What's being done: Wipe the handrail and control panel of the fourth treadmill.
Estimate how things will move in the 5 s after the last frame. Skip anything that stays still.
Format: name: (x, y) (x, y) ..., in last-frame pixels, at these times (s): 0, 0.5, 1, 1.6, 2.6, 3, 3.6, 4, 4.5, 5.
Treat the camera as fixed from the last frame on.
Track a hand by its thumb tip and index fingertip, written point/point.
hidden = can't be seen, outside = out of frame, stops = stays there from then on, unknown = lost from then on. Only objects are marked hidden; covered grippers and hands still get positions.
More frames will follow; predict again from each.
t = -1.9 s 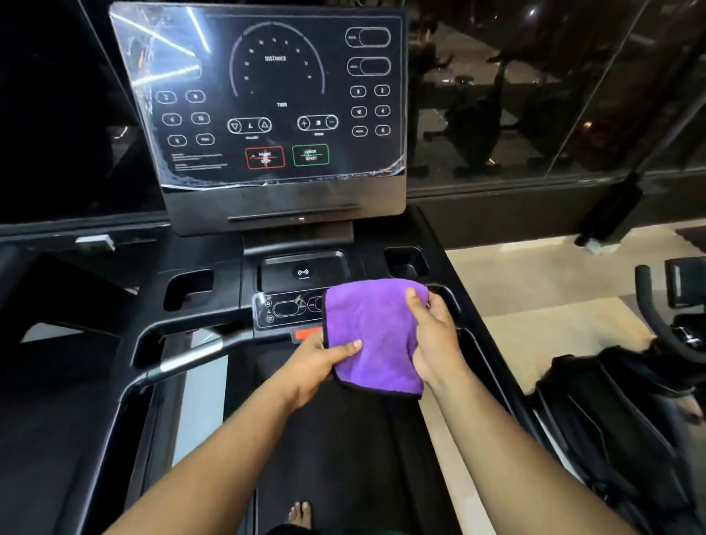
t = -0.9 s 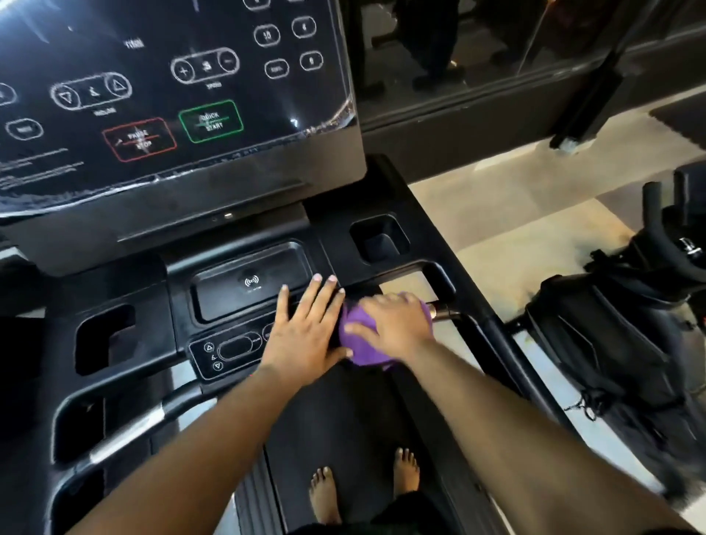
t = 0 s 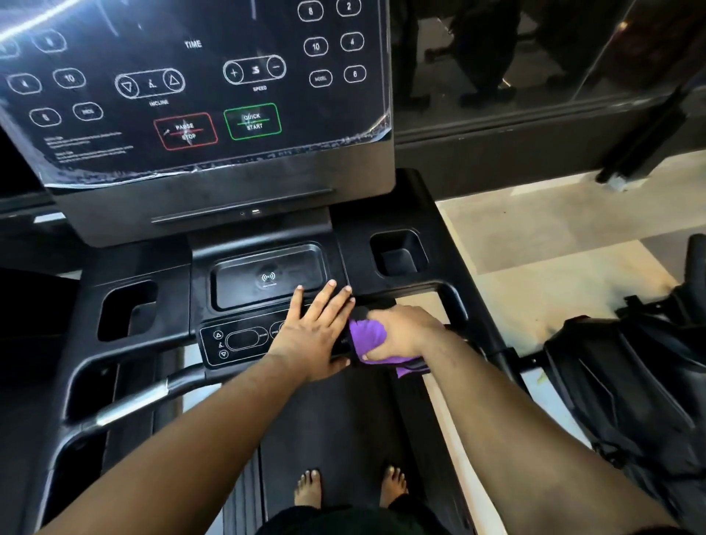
purple microfiber towel: (377, 343) (395, 333) (425, 329) (405, 334) (380, 233) (410, 242) (408, 253) (388, 243) (413, 274) (410, 239)
left hand: (353, 357)/(350, 294) (353, 360)/(351, 295) (357, 359)/(352, 294) (387, 331)/(361, 314) (348, 280)/(325, 250) (370, 288)/(347, 243) (372, 291)/(346, 245) stops
right hand: (365, 356)/(378, 332) (383, 363)/(392, 329) (408, 363)/(425, 326) (414, 329)/(428, 312) (364, 234)/(368, 211) (404, 266)/(405, 246) (384, 263)/(387, 267) (392, 232)/(396, 239) (380, 281)/(398, 277) (388, 246)/(398, 216)

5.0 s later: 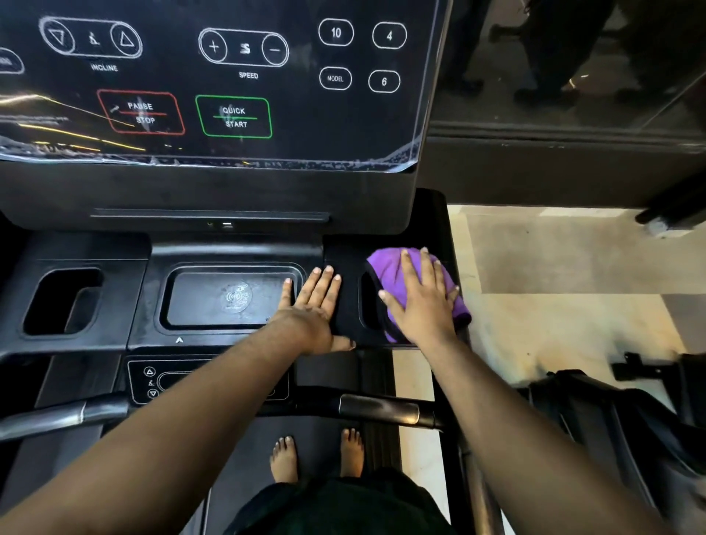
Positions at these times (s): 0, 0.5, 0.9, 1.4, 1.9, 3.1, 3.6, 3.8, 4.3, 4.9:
purple microfiber towel: (410, 287) (363, 306) (406, 322) (441, 326) (456, 332) (453, 469) (464, 478) outside outside (467, 524)
left hand: (355, 343)/(334, 276) (355, 343)/(334, 279) (357, 345)/(335, 276) (356, 343)/(336, 276) (411, 351)/(401, 296) (379, 469)/(413, 430) (382, 464)/(413, 418) (383, 468)/(414, 417) (387, 471)/(416, 415) (387, 460)/(417, 421)
right hand: (382, 290)/(403, 254) (353, 327)/(354, 288) (399, 356)/(394, 315) (413, 337)/(440, 296) (440, 335)/(463, 306) (439, 509)/(429, 452) (433, 516)/(430, 464) outside outside/(450, 523) outside/(434, 499)

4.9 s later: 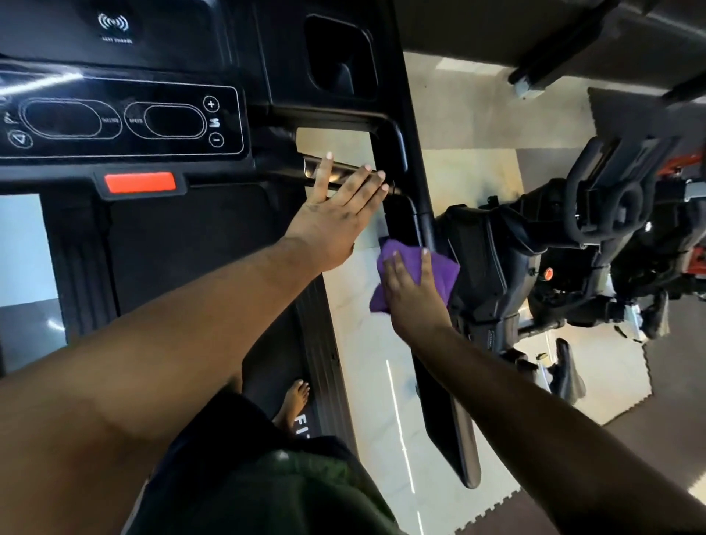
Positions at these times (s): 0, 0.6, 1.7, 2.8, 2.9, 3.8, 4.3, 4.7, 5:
purple microfiber towel: (417, 274) (416, 353) (432, 404) outside outside (506, 521) outside (533, 479) (489, 436)
left hand: (351, 230)/(382, 181) (389, 302)/(417, 252) (397, 364)/(436, 331) outside/(488, 530) outside/(498, 534) (514, 528)/(524, 517) outside (522, 512)/(517, 500) (475, 479)/(467, 464)
right hand: (394, 304)/(387, 266) (415, 387)/(411, 343) (423, 440)/(425, 401) outside/(507, 509) outside/(532, 501) (530, 509)/(528, 484) outside/(577, 516) (553, 463)/(559, 439) (469, 448)/(479, 413)

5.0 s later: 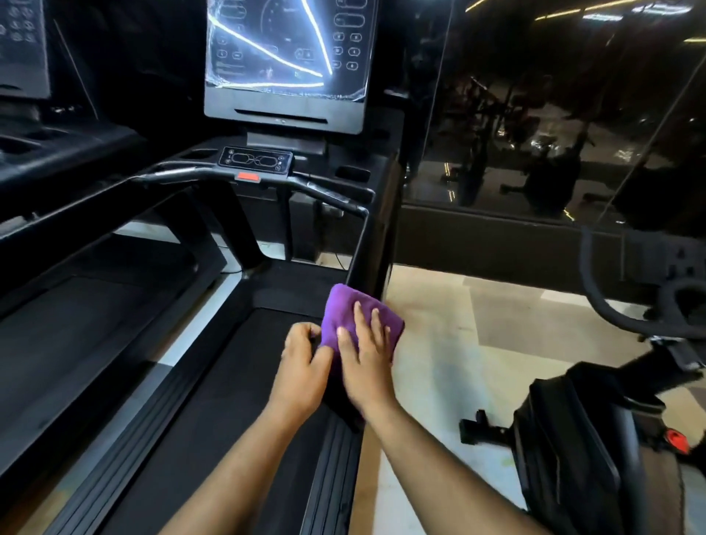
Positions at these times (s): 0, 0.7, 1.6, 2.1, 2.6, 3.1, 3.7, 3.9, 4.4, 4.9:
purple microfiber towel: (359, 319) (373, 304) (364, 282) (366, 285) (374, 298) (375, 305) (374, 266) (379, 250) (387, 250) (389, 259)
left hand: (326, 349)/(327, 339) (351, 317)/(332, 291) (362, 315)/(329, 289) (370, 313)/(331, 286) (382, 322)/(343, 289) (389, 327)/(343, 287) (401, 305)/(348, 271) (400, 294)/(354, 260) (411, 279)/(371, 242) (406, 277)/(370, 239)
right hand: (337, 330)/(358, 302) (362, 305)/(369, 286) (345, 277)/(352, 258) (354, 282)/(361, 267) (375, 300)/(384, 290) (370, 305)/(377, 294) (359, 256)/(358, 243) (364, 251)/(369, 236) (378, 248)/(380, 236) (389, 253)/(390, 256)

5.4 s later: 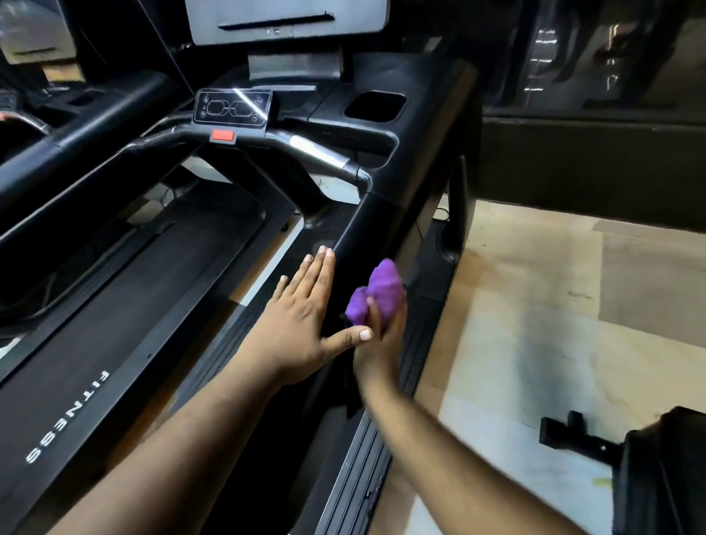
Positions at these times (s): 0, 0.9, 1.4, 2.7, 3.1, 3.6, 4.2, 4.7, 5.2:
purple microfiber towel: (377, 295) (386, 211) (414, 148) (430, 126) (412, 159) (411, 154) (418, 223) (407, 238) (377, 221)
left hand: (369, 331)/(329, 249) (378, 257)/(337, 206) (415, 209)/(367, 163) (421, 205)/(377, 156) (422, 206)/(366, 152) (416, 230)/(358, 173) (419, 231)/(367, 177) (401, 244)/(351, 190) (346, 385)/(288, 303)
right hand: (361, 295)/(379, 282) (356, 216)/(372, 188) (384, 151)/(397, 126) (402, 126)/(412, 106) (392, 180)/(389, 147) (385, 170)/(388, 149) (404, 229)/(428, 210) (399, 225)/(406, 224) (345, 237)/(357, 199)

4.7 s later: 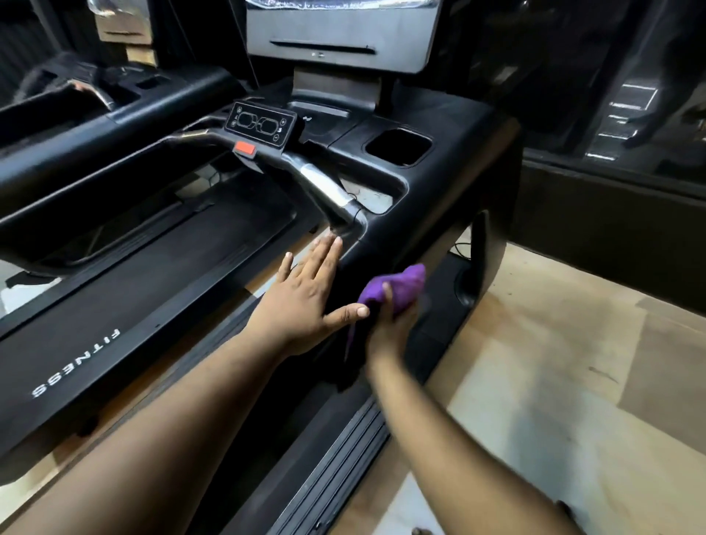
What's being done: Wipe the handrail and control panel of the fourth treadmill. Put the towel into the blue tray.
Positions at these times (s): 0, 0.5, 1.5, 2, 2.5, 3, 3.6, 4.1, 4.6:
purple microfiber towel: (390, 293) (358, 272) (246, 395) (299, 379) (214, 494) outside hidden hidden hidden
left hand: (366, 310)/(337, 237) (261, 451)/(234, 345) (115, 527)/(110, 401) outside/(144, 432) outside/(94, 464) outside unknown
right hand: (381, 281)/(397, 276) (321, 283)/(345, 245) (176, 428)/(226, 360) (261, 393)/(311, 343) (173, 513)/(248, 467) outside unknown

